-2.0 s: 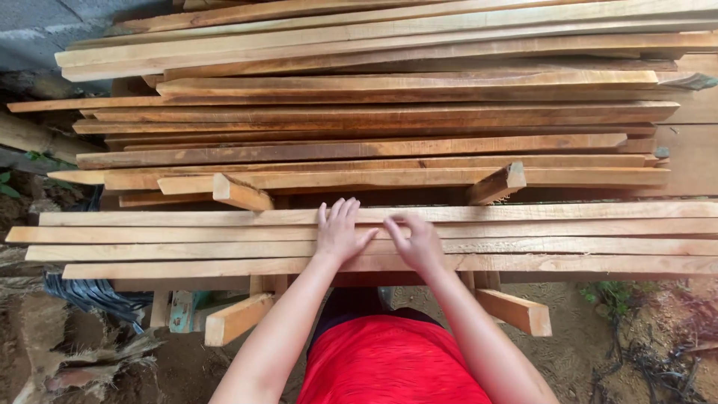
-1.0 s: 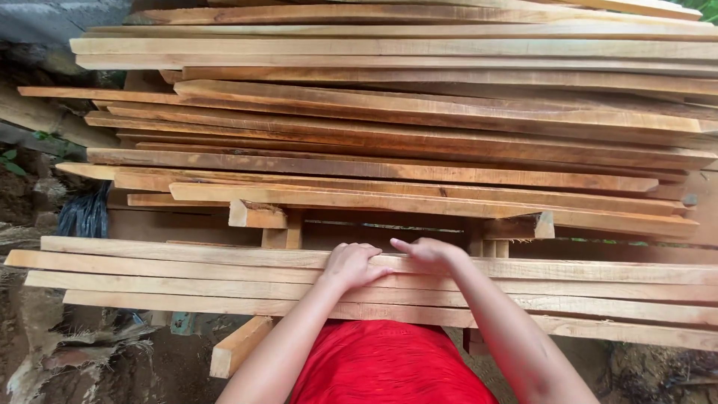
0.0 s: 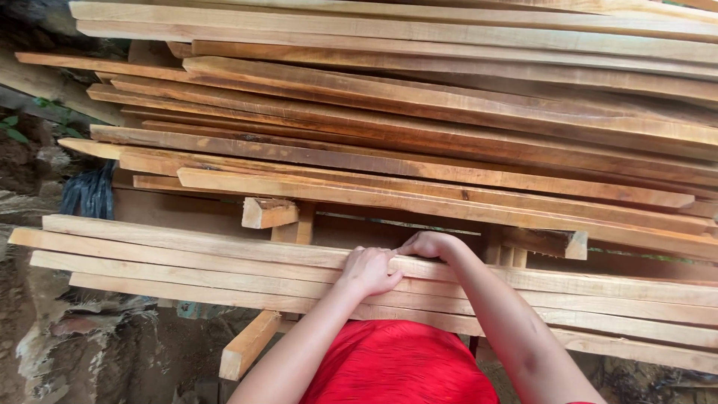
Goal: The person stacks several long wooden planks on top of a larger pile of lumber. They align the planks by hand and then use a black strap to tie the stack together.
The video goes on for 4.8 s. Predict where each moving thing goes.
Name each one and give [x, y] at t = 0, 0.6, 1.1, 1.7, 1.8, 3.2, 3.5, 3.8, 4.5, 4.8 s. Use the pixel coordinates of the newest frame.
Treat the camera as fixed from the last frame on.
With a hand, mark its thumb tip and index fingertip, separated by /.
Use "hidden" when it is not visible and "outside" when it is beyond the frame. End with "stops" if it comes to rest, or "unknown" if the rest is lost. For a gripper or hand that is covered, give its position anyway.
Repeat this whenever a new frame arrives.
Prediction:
bundle of pale wooden planks: [390, 287] [396, 288] [403, 299] [408, 283] [404, 283] [404, 271] [399, 270] [396, 270] [388, 279] [388, 285]
left hand: [404, 274]/[395, 258] [406, 257]/[385, 260] [399, 256]/[385, 267] [333, 312]/[341, 323] [323, 302]/[326, 304] [398, 273]/[385, 240] [400, 273]/[387, 241] [392, 270]/[385, 249] [206, 273]/[232, 273] [207, 279]/[235, 255]
right hand: [396, 256]/[399, 256] [399, 245]/[419, 261] [401, 248]/[425, 271] [475, 321]/[458, 330] [492, 314]/[477, 320] [392, 237]/[431, 250] [396, 235]/[424, 240] [385, 253]/[380, 230] [213, 242]/[254, 224] [207, 236]/[243, 241]

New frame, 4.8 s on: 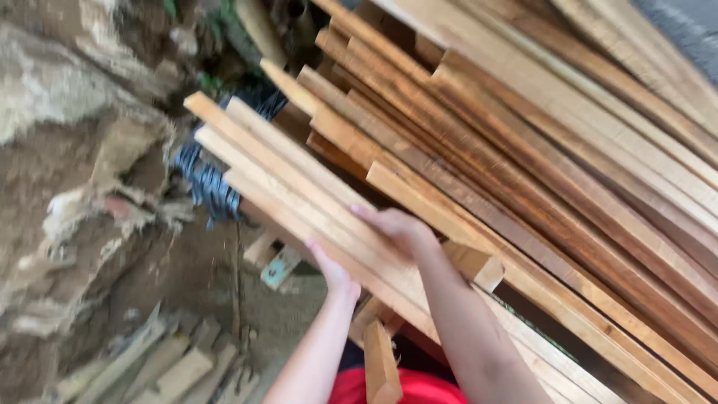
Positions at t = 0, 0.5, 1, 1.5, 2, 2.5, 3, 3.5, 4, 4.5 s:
bundle of pale wooden planks: [505, 365] [490, 352] [476, 346] [475, 338] [452, 332] [456, 338] [518, 357] [504, 343] [512, 355] [491, 327]
left hand: [310, 242]/[332, 229] [317, 240]/[335, 235] [330, 231]/[333, 238] [311, 227]/[309, 231] [300, 215]/[298, 217] [300, 209]/[294, 219] [440, 306]/[427, 271] [523, 345]/[530, 306] [588, 383]/[569, 349] [617, 387]/[556, 363]
right hand: [352, 210]/[361, 226] [343, 227]/[371, 223] [341, 224]/[377, 213] [324, 213]/[354, 186] [306, 196]/[337, 181] [300, 197]/[333, 175] [458, 336]/[465, 319] [531, 353]/[574, 346] outside outside/[542, 398]

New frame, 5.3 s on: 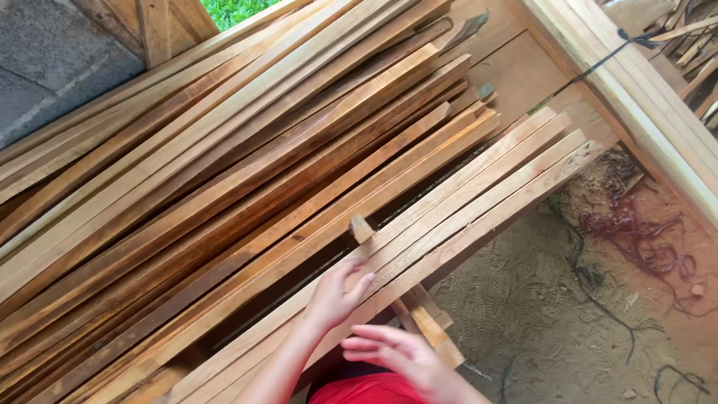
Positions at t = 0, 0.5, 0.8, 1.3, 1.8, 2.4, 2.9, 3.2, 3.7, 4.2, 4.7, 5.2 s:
bundle of pale wooden planks: [258, 365] [314, 342] [329, 336] [327, 347] [278, 380] outside outside outside [249, 397] outside outside outside
left hand: [372, 277]/[364, 261] [455, 192]/[430, 207] [464, 194]/[433, 208] [479, 260]/[447, 207] [426, 280]/[416, 263] outside outside outside/[290, 403] outside outside outside outside
right hand: [379, 347]/[355, 327] [507, 229]/[477, 229] [510, 216]/[488, 227] [500, 219]/[473, 226] [473, 227]/[466, 240] outside/[286, 348] outside/[246, 384] outside/[239, 392] outside/[228, 365] outside outside outside/[246, 386]

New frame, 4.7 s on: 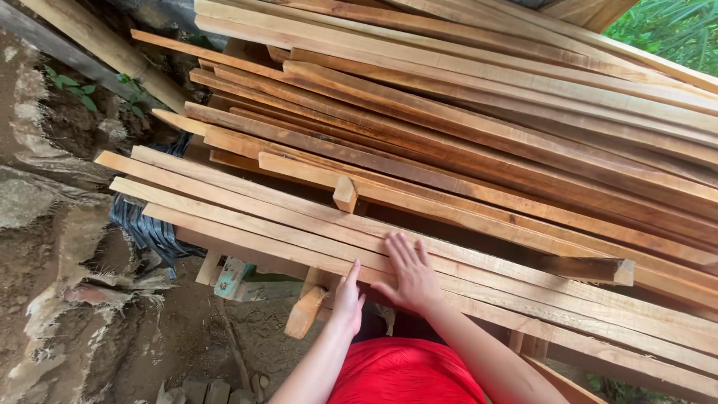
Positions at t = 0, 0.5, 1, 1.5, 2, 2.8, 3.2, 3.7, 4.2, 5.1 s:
bundle of pale wooden planks: [432, 278] [442, 292] [446, 290] [437, 286] [419, 287] [411, 282] [431, 291] [433, 282] stops
left hand: [354, 264]/[355, 265] [355, 269]/[367, 274] [363, 268]/[364, 277] [306, 339]/[316, 336] [256, 242]/[274, 241] [259, 236]/[281, 238] [270, 239]/[286, 245] [188, 271]/[204, 268] [187, 248]/[189, 238] [258, 281]/[266, 283]
right hand: [373, 285]/[389, 239] [372, 249]/[405, 255] [371, 248]/[402, 237] [335, 284]/[329, 260] [259, 218]/[297, 208] [256, 219]/[289, 222] [257, 221]/[285, 199] [191, 261]/[199, 251] [224, 236]/[231, 235] [197, 250]/[201, 248]

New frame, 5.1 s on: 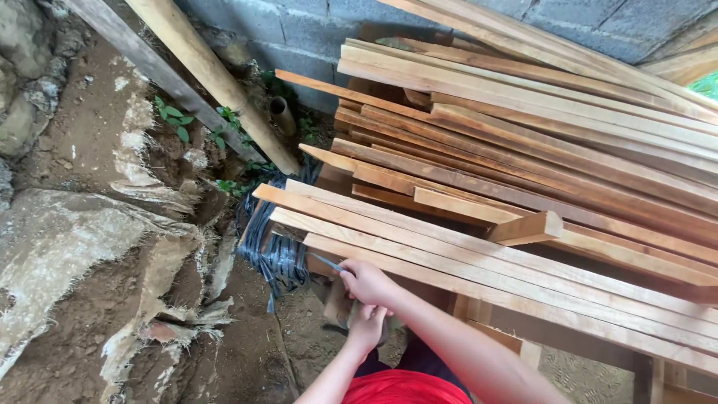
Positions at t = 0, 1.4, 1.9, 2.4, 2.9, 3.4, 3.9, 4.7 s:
black plastic strap: [341, 270] [435, 274] [431, 275] [440, 283] [434, 242] [448, 246] [446, 243] [482, 225]
left hand: [384, 307]/[389, 310] [390, 278]/[413, 263] [386, 279]/[407, 264] [392, 278]/[405, 267] [393, 281]/[401, 275] [372, 313]/[370, 314] [403, 333]/[400, 322] [444, 338]/[451, 331]
right hand: [342, 273]/[339, 272] [409, 223]/[414, 216] [409, 226]/[417, 226] [439, 252]/[436, 247] [439, 235]/[434, 230] [441, 238]/[441, 229] [438, 228]/[435, 224] [455, 219]/[452, 221]

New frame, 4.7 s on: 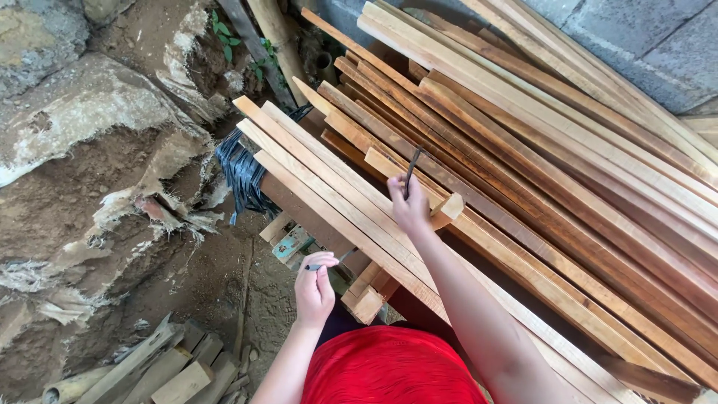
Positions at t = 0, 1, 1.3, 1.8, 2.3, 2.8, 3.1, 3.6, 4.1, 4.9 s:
black plastic strap: [407, 189] [389, 175] [389, 177] [389, 186] [407, 170] [386, 170] [381, 180] [388, 198] [371, 180] [382, 210]
left hand: [323, 264]/[333, 262] [381, 187]/[382, 179] [389, 177]/[392, 172] [384, 177]/[388, 174] [368, 213]/[372, 209] [384, 205]/[387, 197] [383, 196]/[386, 192] [385, 205]/[384, 202] [411, 189]/[403, 192] [386, 214]/[379, 210]
right hand: [392, 180]/[393, 184] [394, 178]/[391, 178] [381, 184]/[379, 184] [399, 199]/[394, 200] [410, 163]/[400, 167] [389, 172]/[378, 177] [394, 180]/[380, 170] [391, 201]/[388, 199] [388, 215]/[382, 206] [396, 195]/[395, 199]

